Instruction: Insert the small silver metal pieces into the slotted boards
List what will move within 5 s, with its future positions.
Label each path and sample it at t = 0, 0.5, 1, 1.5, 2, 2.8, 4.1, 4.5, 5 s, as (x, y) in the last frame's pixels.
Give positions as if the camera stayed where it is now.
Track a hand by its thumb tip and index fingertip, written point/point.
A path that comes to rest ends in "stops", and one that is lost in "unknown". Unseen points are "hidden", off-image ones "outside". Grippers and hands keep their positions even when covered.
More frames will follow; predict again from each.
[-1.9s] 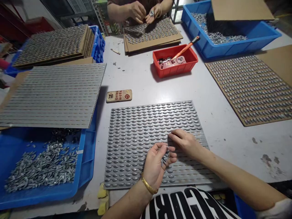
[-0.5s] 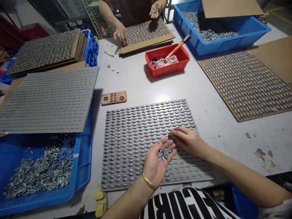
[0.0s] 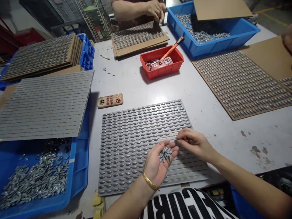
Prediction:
handful of small silver metal pieces: (166, 154) (165, 155) (166, 156) (163, 148) (171, 149) (167, 147) (173, 149) stops
small silver metal piece: (176, 140) (173, 133) hidden hidden hidden hidden hidden hidden hidden
small silver metal piece: hidden hidden hidden (173, 142) (187, 133) (176, 130) hidden hidden hidden
small silver metal piece: hidden hidden hidden hidden hidden hidden (190, 135) (184, 131) hidden
left hand: (163, 143)/(166, 141) (166, 146)/(169, 142) (169, 145)/(170, 143) (172, 142)/(169, 143) (174, 144)/(174, 141) (177, 145)/(173, 142) (178, 143)/(176, 140) (180, 144)/(178, 142) (179, 142)/(177, 142)
right hand: (180, 141)/(177, 142) (176, 134)/(174, 134) (175, 134)/(174, 135) (177, 139)/(173, 136) (188, 137)/(186, 133) (184, 135)/(176, 132) (194, 138)/(192, 135) (188, 132)/(185, 132) (188, 131)/(184, 131)

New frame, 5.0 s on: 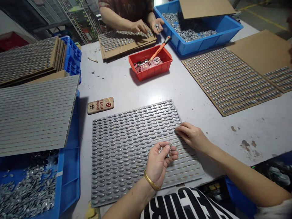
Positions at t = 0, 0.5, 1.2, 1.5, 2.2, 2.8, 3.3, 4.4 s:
handful of small silver metal pieces: (164, 152) (164, 148) (165, 154) (160, 158) (139, 169) (141, 174) (137, 171) (147, 163)
small silver metal piece: hidden (178, 143) (181, 130) hidden hidden hidden hidden hidden
left hand: (170, 146)/(169, 145) (173, 146)/(171, 142) (166, 146)/(167, 143) (160, 147)/(163, 144) (139, 160)/(143, 155) (145, 164)/(148, 158) (145, 165)/(146, 164) (155, 158)/(155, 160)
right hand: (180, 132)/(176, 132) (184, 142)/(180, 142) (188, 133)/(182, 132) (172, 152)/(164, 148) (173, 151)/(164, 147) (164, 151)/(161, 151) (158, 147)/(154, 148) (162, 162)/(157, 161)

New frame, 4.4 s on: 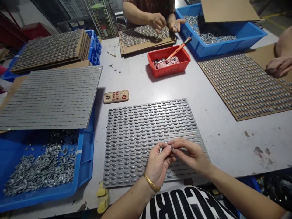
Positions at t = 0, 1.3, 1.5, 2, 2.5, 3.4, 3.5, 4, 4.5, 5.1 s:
handful of small silver metal pieces: (162, 150) (163, 149) (167, 149) (163, 147) (168, 149) (171, 146) (170, 146) (172, 146) (176, 147) (180, 153)
small silver metal piece: (172, 148) (173, 145) (177, 144) (178, 134) hidden hidden hidden hidden hidden hidden
small silver metal piece: hidden hidden hidden hidden hidden hidden hidden hidden (188, 145) (189, 131)
left hand: (171, 146)/(169, 149) (172, 145)/(169, 145) (176, 145)/(175, 146) (170, 144)/(167, 140) (169, 142)/(170, 139) (182, 144)/(177, 143) (182, 144)/(177, 143) (183, 144)/(177, 141) (187, 144)/(184, 145) (184, 143)/(181, 144)
right hand: (176, 151)/(172, 149) (177, 146)/(172, 144) (181, 147)/(177, 143) (184, 136)/(179, 135) (183, 135)/(178, 134) (189, 133)/(186, 134) (188, 133)/(185, 134) (188, 133)/(184, 132) (194, 145)/(190, 147) (197, 133)/(189, 133)

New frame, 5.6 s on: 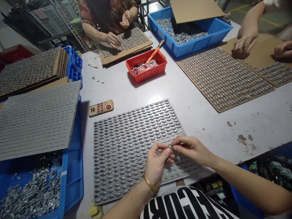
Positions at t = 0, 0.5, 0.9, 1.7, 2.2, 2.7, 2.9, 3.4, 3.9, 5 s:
handful of small silver metal pieces: (159, 153) (160, 157) (163, 157) (155, 172) (139, 167) (144, 167) (147, 165) (155, 165) (155, 167) (156, 161)
small silver metal piece: (171, 147) (180, 132) hidden hidden hidden hidden hidden hidden hidden hidden
left hand: (172, 149)/(169, 148) (162, 150)/(162, 144) (164, 149)/(163, 147) (159, 164)/(159, 155) (138, 161)/(138, 154) (146, 158)/(146, 156) (149, 156)/(148, 154) (156, 153)/(155, 153) (159, 159)/(156, 152) (149, 146)/(156, 145)
right hand: (176, 147)/(173, 148) (187, 133)/(181, 132) (187, 131)/(181, 132) (164, 164)/(159, 165) (158, 146)/(156, 148) (158, 146)/(156, 148) (158, 149)/(152, 147) (163, 155)/(158, 154) (166, 152)/(160, 152) (165, 158)/(159, 158)

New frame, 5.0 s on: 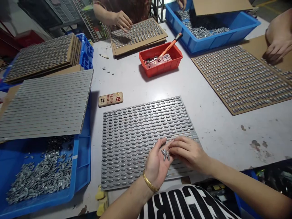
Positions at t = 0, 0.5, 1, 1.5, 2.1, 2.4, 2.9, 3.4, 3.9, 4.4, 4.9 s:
handful of small silver metal pieces: (166, 155) (168, 156) (167, 154) (174, 154) (169, 150) (171, 151) (176, 153) (179, 153) (180, 151) stops
left hand: (159, 139)/(166, 140) (163, 141)/(170, 141) (164, 143)/(169, 143) (167, 141)/(176, 140) (167, 141)/(171, 140) (169, 144)/(172, 142) (170, 140)/(180, 138) (175, 140)/(184, 140) (175, 139)/(182, 141) (172, 138)/(180, 139) (171, 136)/(180, 136)
right hand: (175, 153)/(169, 152) (182, 150)/(175, 148) (181, 140)/(175, 138) (178, 150)/(170, 149) (190, 141)/(183, 140) (187, 138)/(180, 137) (180, 148)/(172, 145) (187, 150)/(185, 153) (194, 141)/(187, 140) (195, 136)/(187, 135) (187, 151)/(181, 150)

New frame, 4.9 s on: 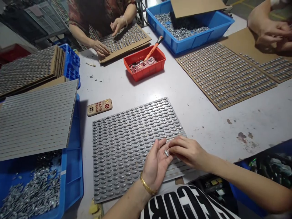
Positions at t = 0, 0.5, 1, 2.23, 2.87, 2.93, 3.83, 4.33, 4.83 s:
handful of small silver metal pieces: hidden hidden hidden hidden hidden hidden (36, 196) (5, 215) (139, 191)
left hand: (158, 140)/(167, 139) (160, 142)/(171, 143) (158, 142)/(168, 142) (40, 175)/(36, 171) (70, 166)/(63, 165) (72, 171)/(65, 167) (33, 183)/(36, 188) (4, 206)/(1, 212) (134, 173)/(140, 172)
right hand: (174, 153)/(170, 153) (189, 134)/(181, 134) (188, 134)/(180, 134) (160, 150)/(153, 151) (159, 154)/(153, 152) (159, 155)/(154, 152) (161, 165)/(155, 161) (148, 177)/(143, 173) (138, 187)/(132, 182)

